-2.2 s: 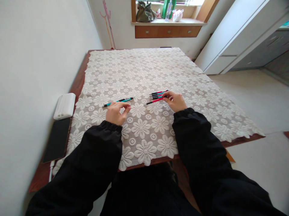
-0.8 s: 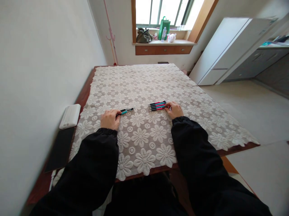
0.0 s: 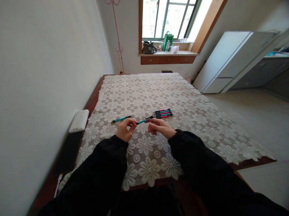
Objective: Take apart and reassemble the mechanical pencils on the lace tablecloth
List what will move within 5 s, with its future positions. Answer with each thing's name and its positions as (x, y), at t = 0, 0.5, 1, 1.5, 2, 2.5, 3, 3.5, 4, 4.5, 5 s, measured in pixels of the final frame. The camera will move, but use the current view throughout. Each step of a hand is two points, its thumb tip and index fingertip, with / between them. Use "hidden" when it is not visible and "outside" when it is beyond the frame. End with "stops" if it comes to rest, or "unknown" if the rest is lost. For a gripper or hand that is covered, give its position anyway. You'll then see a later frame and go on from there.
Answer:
teal mechanical pencil (barrel): (142, 121) (144, 125) (144, 129) (145, 128) (145, 128) (145, 128) (145, 129) (146, 129) (146, 129) (144, 126) (145, 129)
black pencil grip and tip section: (136, 124) (138, 125) (138, 129) (139, 128) (138, 128) (138, 128) (139, 129) (139, 128) (139, 128) (138, 127) (139, 130)
left hand: (136, 125)/(135, 126) (137, 125)/(137, 125) (139, 130)/(140, 128) (138, 128)/(139, 128) (138, 128)/(139, 128) (138, 128)/(139, 128) (138, 129)/(139, 128) (138, 129)/(139, 128) (138, 129)/(139, 128) (138, 127)/(139, 126) (140, 130)/(140, 129)
right hand: (150, 122)/(147, 122) (147, 124)/(150, 127) (146, 127)/(148, 131) (147, 124)/(149, 119) (146, 124)/(150, 118) (146, 124)/(151, 117) (146, 123)/(151, 117) (147, 123)/(152, 117) (147, 123)/(152, 117) (146, 127)/(147, 127) (147, 130)/(149, 132)

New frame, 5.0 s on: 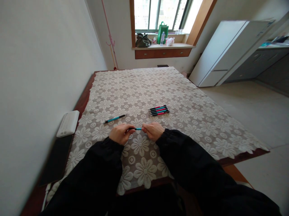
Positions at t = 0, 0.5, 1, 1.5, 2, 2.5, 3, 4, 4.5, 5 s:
left hand: (135, 130)/(135, 129) (133, 128)/(133, 127) (133, 128)/(133, 128) (133, 128)/(133, 128) (133, 128)/(133, 128) (133, 128)/(133, 128) (133, 128)/(133, 128) (134, 130)/(134, 129) (133, 130)/(129, 136) (135, 129)/(135, 129)
right hand: (142, 129)/(144, 131) (169, 111)/(167, 111) (173, 114)/(171, 113) (172, 114)/(170, 113) (170, 112)/(167, 110) (168, 113)/(167, 113) (168, 113)/(167, 112) (145, 127)/(148, 131) (143, 129)/(147, 131) (144, 130)/(147, 131)

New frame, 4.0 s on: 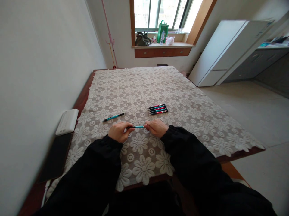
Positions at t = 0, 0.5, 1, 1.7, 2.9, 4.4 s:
left hand: (134, 128)/(133, 127) (132, 129)/(128, 135) (134, 127)/(134, 128) (134, 128)/(131, 135) (134, 128)/(133, 132) (132, 127)/(135, 126)
right hand: (144, 126)/(147, 130) (142, 128)/(146, 129) (143, 128)/(146, 130) (143, 130)/(143, 132) (142, 131)/(141, 129) (143, 126)/(142, 125)

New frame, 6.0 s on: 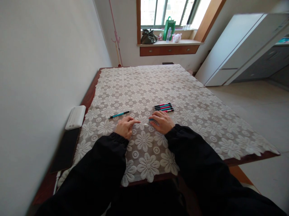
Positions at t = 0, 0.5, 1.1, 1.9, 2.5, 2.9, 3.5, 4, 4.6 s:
left hand: (132, 124)/(139, 122) (131, 123)/(133, 119) (136, 127)/(137, 126) (131, 125)/(135, 122) (127, 123)/(132, 118) (128, 127)/(133, 123) (133, 129)/(134, 127) (135, 127)/(135, 128) (134, 123)/(137, 121)
right hand: (150, 123)/(149, 120) (151, 121)/(151, 123) (149, 125)/(150, 126) (154, 119)/(152, 121) (153, 120)/(151, 121) (152, 121)/(150, 123) stops

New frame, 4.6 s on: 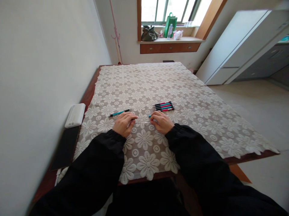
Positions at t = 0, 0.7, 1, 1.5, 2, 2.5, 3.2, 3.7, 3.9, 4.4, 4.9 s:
black pencil grip and tip section: (133, 119) (132, 120) (133, 121) (138, 126) (137, 126) (133, 124) (134, 124) (135, 126) hidden hidden hidden
left hand: (134, 121)/(137, 119) (134, 121)/(134, 120) (135, 122)/(135, 120) (141, 128)/(142, 125) (140, 128)/(143, 126) (135, 126)/(137, 124) (136, 127)/(139, 125) (138, 126)/(142, 124) (137, 128)/(144, 126) (136, 129)/(144, 125) (141, 128)/(143, 125)
right hand: (151, 121)/(151, 123) (152, 119)/(152, 121) (151, 120)/(151, 121) (146, 125)/(147, 126) (146, 125)/(147, 125) (147, 125)/(145, 124) (147, 124)/(147, 124) (147, 124)/(149, 125) (146, 126)/(150, 126) stops

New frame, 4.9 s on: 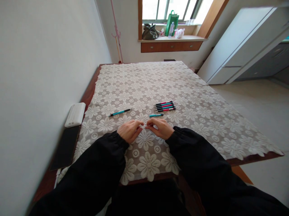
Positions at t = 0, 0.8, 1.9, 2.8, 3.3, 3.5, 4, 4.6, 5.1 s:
teal mechanical pencil (barrel): (156, 116) (156, 116) (152, 122) (149, 126) stops
left hand: (141, 129)/(143, 126) (144, 130)/(144, 129) (141, 127)/(142, 127) (142, 129)/(143, 128) (133, 131)/(143, 122) (135, 129)/(144, 120) (138, 126)/(140, 124) stops
right hand: (146, 127)/(147, 127) (143, 130)/(149, 132) (150, 122)/(148, 122) (146, 128)/(145, 126) (147, 127)/(145, 126) (147, 127)/(144, 126) (148, 126)/(145, 125) stops

